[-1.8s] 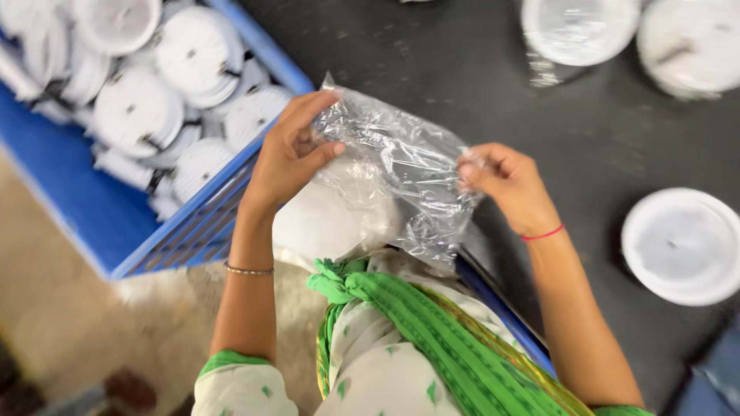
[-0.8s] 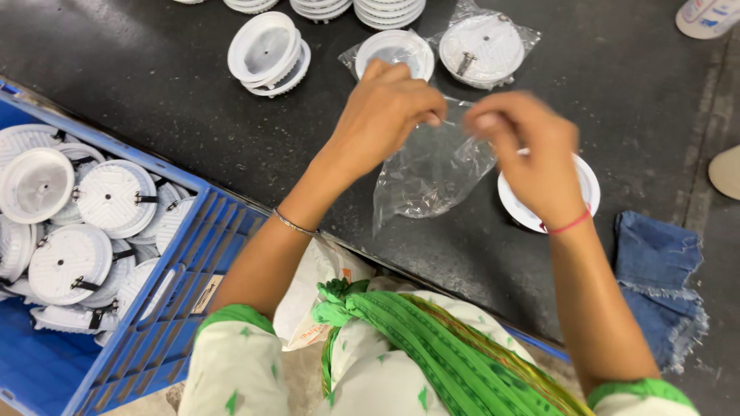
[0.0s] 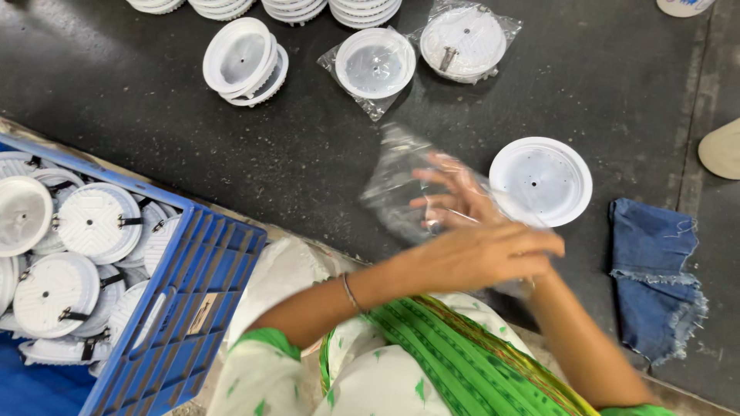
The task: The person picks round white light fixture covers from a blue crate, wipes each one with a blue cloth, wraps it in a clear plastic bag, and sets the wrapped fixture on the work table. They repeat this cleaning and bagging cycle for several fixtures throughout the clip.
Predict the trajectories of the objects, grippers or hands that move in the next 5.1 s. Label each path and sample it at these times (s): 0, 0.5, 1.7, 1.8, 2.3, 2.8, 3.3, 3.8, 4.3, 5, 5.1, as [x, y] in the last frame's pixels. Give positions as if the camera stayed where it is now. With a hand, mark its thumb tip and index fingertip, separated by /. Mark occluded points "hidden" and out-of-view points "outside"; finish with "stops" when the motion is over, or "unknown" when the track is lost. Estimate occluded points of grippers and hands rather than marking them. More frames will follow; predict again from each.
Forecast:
clear plastic bag: [430, 196] [438, 204] [330, 172] [329, 173] [360, 181] [396, 196] [429, 149] [524, 131] [555, 157] [529, 185] [529, 186]
round white light fixture cover: [540, 181] [540, 181] [551, 179] [555, 170] [506, 217] [512, 236] [497, 236] [514, 204] [555, 188] [517, 184] [519, 183]
left hand: [525, 272]/[543, 269] [373, 178]/[374, 187] [399, 196]/[391, 151] [387, 199]/[386, 155] [430, 173]/[432, 174] [471, 178]/[471, 177] [519, 188]/[516, 190] [549, 240]/[568, 221] [530, 237]/[545, 227] [475, 251]/[510, 182] [486, 256]/[527, 189]
right hand: [448, 217]/[446, 163] [439, 187]/[452, 150] [519, 211]/[525, 199] [544, 202]/[553, 192] [558, 239]/[542, 217] [566, 257]/[544, 234] [543, 251]/[525, 229] [551, 249]/[548, 223] [562, 234]/[572, 208] [531, 220]/[546, 214] [537, 220]/[553, 213]

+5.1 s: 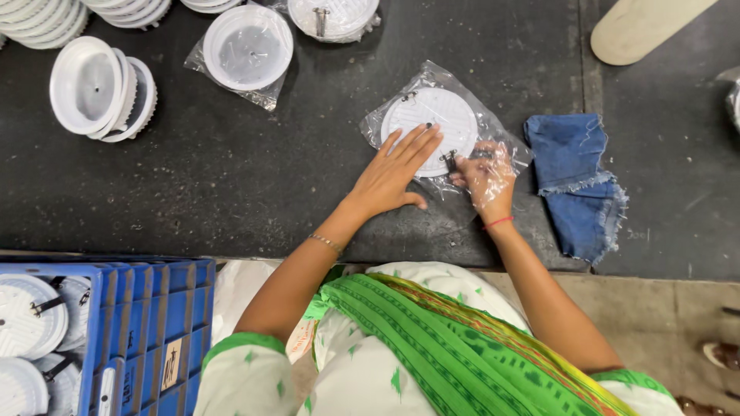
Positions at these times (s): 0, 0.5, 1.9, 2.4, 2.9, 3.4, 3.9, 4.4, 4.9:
clear plastic bag: [442, 129] [445, 128] [455, 195] [458, 200] [459, 209] [464, 217] [464, 213] [475, 232] [472, 235]
round white light fixture cover: [429, 131] [433, 123] [456, 226] [462, 233] [461, 230] [461, 236] [465, 244] stops
left hand: [422, 212]/[437, 135] [445, 206]/[462, 132] [431, 154]/[446, 159] [445, 157]/[463, 160] [456, 187]/[451, 180] [465, 193]/[463, 183] [463, 238]/[452, 184] [466, 207]/[475, 201] [471, 222]/[471, 207]
right hand: [461, 160]/[475, 148] [469, 162]/[475, 149] [484, 202]/[465, 188] [482, 229]/[471, 204] [484, 219]/[473, 200] [480, 218]/[484, 212] [481, 216]/[473, 207] [480, 217]/[468, 205] [476, 215]/[475, 210]

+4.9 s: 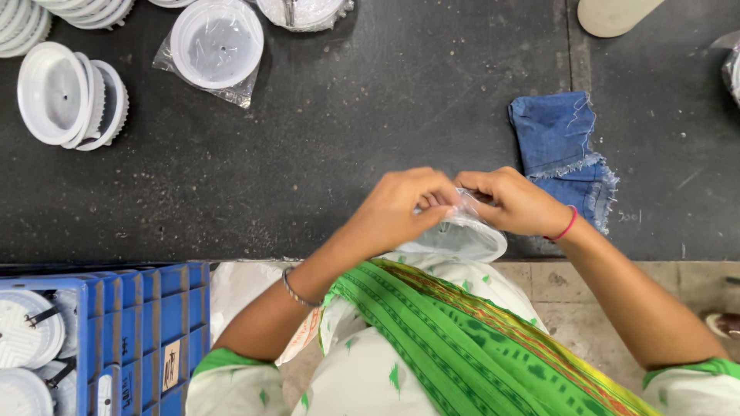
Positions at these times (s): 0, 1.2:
left hand: [452, 213]/[451, 198] [437, 215]/[443, 185]

